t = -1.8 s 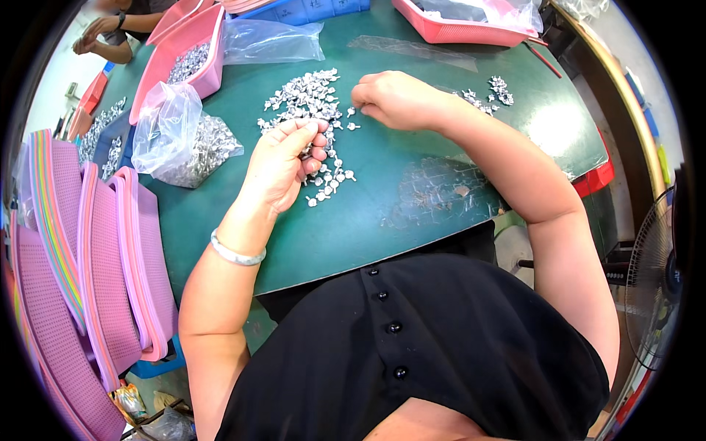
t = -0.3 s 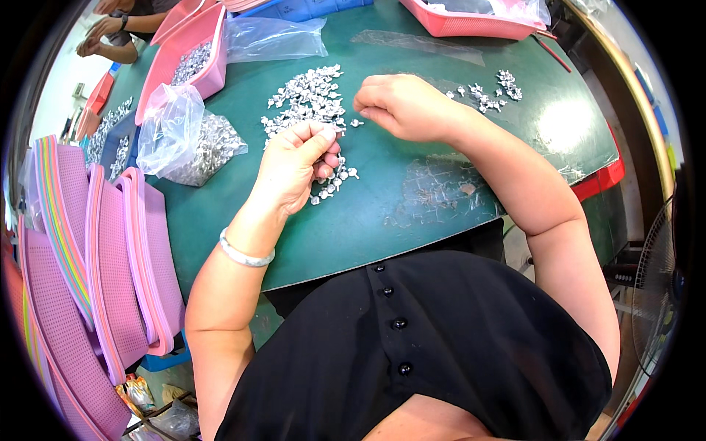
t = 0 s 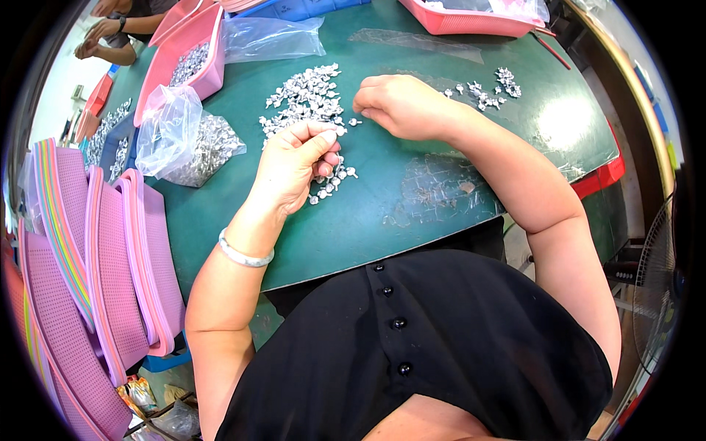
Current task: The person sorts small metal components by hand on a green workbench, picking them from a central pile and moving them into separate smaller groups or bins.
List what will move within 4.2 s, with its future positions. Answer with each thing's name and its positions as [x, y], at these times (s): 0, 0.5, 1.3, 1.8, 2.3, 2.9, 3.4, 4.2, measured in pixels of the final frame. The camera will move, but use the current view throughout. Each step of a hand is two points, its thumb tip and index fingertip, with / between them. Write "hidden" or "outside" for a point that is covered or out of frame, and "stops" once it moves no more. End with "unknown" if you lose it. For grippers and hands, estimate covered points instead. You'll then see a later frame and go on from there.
handful of small silver metal parts: [319, 162] [316, 148] [326, 158] [321, 159] [312, 152] [312, 150] [317, 156] [320, 157]
small silver metal stud: [354, 122] [356, 123] [334, 123] [334, 126] [318, 138] hidden hidden hidden
small silver metal stud: hidden hidden hidden hidden [353, 122] [351, 122] [337, 122] [336, 128]
left hand: [331, 132]/[335, 129] [312, 127]/[318, 129] [332, 133]/[338, 134] [332, 132]/[333, 136] [310, 132]/[311, 134] [312, 128]/[315, 130] [320, 126]/[328, 132] [328, 129]/[330, 135]
right hand: [366, 112]/[363, 112] [355, 119]/[357, 115] [345, 120]/[345, 113] [356, 110]/[344, 105] [359, 118]/[352, 114] [358, 121]/[359, 119] [349, 123]/[344, 117] [356, 103]/[347, 96]

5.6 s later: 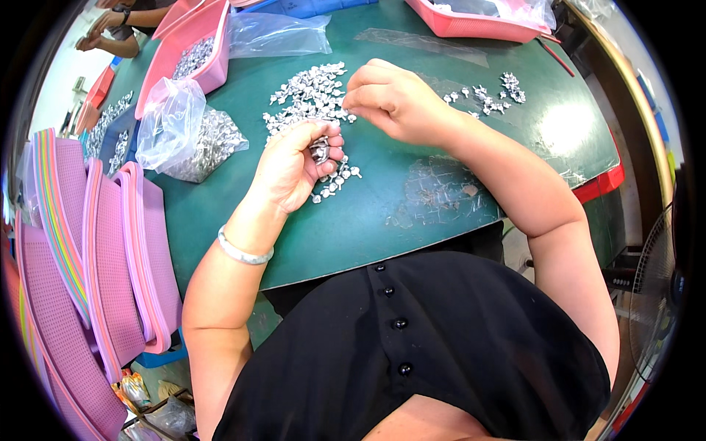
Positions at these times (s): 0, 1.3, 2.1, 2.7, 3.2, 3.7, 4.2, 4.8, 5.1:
small silver metal stud: [351, 118] [351, 118] [345, 112] [342, 117] [427, 98] [435, 97] stops
left hand: [319, 124]/[333, 129] [330, 126]/[331, 130] [318, 134]/[324, 125] [325, 127]/[338, 131] [322, 123]/[331, 127] [314, 119]/[323, 125] [317, 121]/[324, 126] [332, 130]/[340, 138] [326, 125]/[336, 134]
right hand: [357, 112]/[350, 106] [363, 111]/[357, 105] [353, 108]/[350, 103] [351, 116]/[345, 108] [434, 87]/[438, 88] [349, 115]/[340, 108] [351, 111]/[353, 105] [352, 129]/[343, 116] [354, 127]/[347, 116]

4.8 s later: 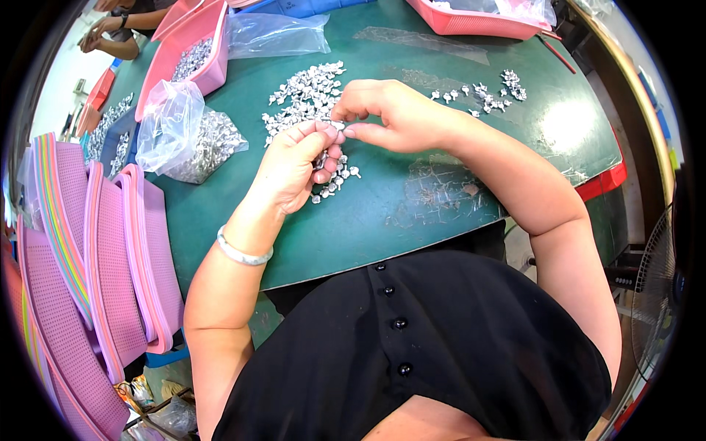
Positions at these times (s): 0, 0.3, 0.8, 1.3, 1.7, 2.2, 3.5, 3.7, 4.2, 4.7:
handful of small silver metal parts: [321, 159] [317, 156] [316, 155] [317, 156] [316, 154] [317, 158] [314, 153] [285, 123] hidden hidden
pile of small silver metal parts: [308, 98] [308, 98] [308, 98] [308, 98] [308, 98] [308, 98] [308, 98] [308, 98] [308, 98] [315, 123]
small silver metal stud: [339, 126] [339, 124] [337, 124] [337, 126] [336, 125] [336, 125] [332, 126] [293, 106] hidden hidden
left hand: [331, 130]/[339, 138] [325, 125]/[335, 134] [322, 124]/[333, 132] [325, 124]/[332, 134] [319, 120]/[332, 134] [326, 127]/[331, 135] [321, 122]/[324, 129] [279, 103]/[288, 105] [149, 94]/[155, 91] [331, 198]/[300, 120]
right hand: [351, 129]/[342, 115] [353, 127]/[346, 116] [353, 127]/[347, 116] [351, 129]/[346, 119] [350, 131]/[346, 118] [355, 126]/[345, 113] [351, 135]/[341, 119] [354, 129]/[347, 115] [358, 104]/[348, 92] [307, 101]/[295, 85]

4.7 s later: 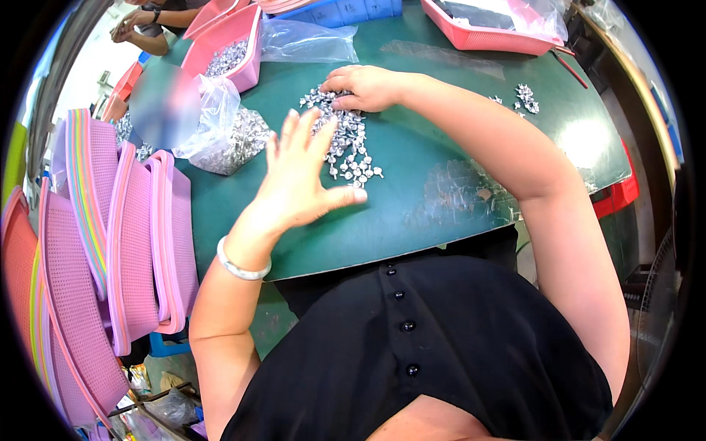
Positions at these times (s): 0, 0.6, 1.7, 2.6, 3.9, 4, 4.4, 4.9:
pile of small silver metal parts: [342, 127] [360, 128] [365, 129] [351, 114] stops
left hand: [354, 196]/[330, 121] [360, 157]/[336, 92] [358, 131]/[357, 121] [368, 128]/[374, 132] [354, 123]/[365, 127] stops
right hand: [335, 106]/[324, 91] [394, 118]/[379, 110] [383, 118]/[387, 114] [381, 121]/[386, 113] [382, 125]/[378, 113] [382, 125]/[377, 114] [381, 129]/[374, 116] [390, 114]/[384, 107]

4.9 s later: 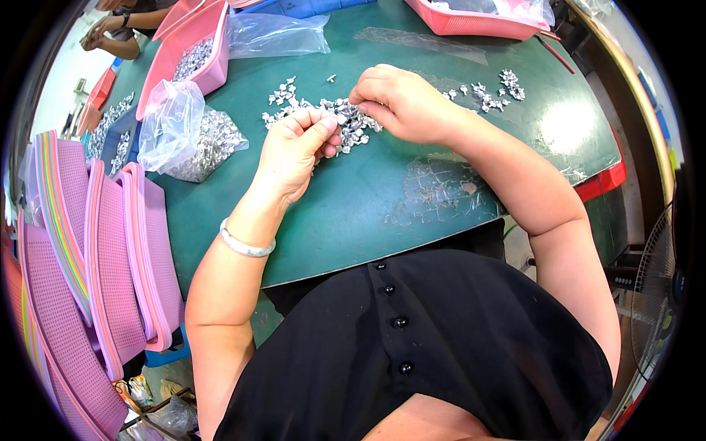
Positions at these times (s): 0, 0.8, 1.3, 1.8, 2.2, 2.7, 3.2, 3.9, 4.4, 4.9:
small bunch of silver metal parts: [335, 119] [315, 138] [319, 147] [328, 156] [325, 153] [325, 145] [326, 137] [331, 147] [328, 151] [327, 144]
left hand: [332, 118]/[336, 123] [314, 116]/[321, 114] [326, 117]/[339, 125] [339, 125]/[347, 136] [340, 124]/[343, 130] [339, 126]/[341, 130] [328, 128]/[331, 122] [335, 126]/[348, 129] [340, 124]/[345, 129] [332, 124]/[335, 126]
right hand: [364, 107]/[358, 100] [368, 136]/[370, 131] [365, 125]/[364, 119] [363, 126]/[359, 119] [370, 109]/[362, 104] [366, 131]/[368, 126] [361, 117]/[363, 114] [356, 113]/[360, 119] [357, 111]/[357, 113] [385, 116]/[382, 111]

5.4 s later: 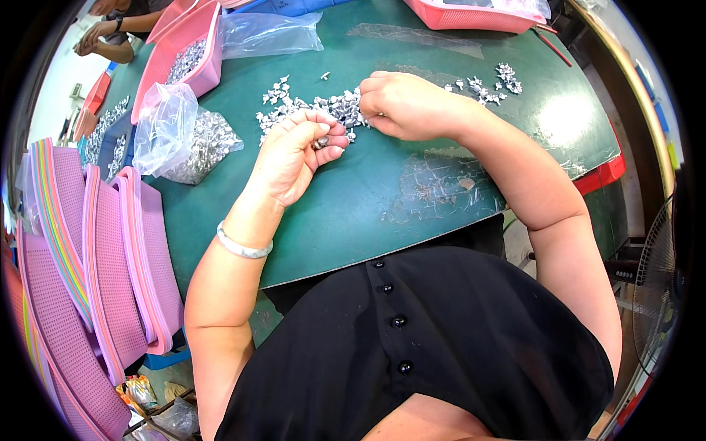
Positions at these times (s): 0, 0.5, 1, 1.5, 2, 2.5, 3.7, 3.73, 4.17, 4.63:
small bunch of silver metal parts: [320, 142] [325, 148] [326, 153] [324, 153] [324, 143] [330, 152] [330, 152] [330, 152] [326, 146] [323, 147]
left hand: [323, 126]/[332, 122] [331, 125]/[343, 126] [337, 124]/[342, 133] [336, 124]/[341, 129] [326, 125]/[333, 125] [337, 128]/[347, 130] [344, 130]/[346, 129] [343, 131]/[345, 129] [330, 132]/[329, 134] [327, 124]/[332, 126]
right hand: [376, 120]/[377, 117] [363, 115]/[365, 117] [359, 123]/[361, 125] [365, 108]/[367, 105] [385, 117]/[385, 112] [369, 115]/[370, 110] [366, 93]/[365, 88] [367, 93]/[366, 89] [375, 115]/[375, 110] [373, 117]/[373, 112]

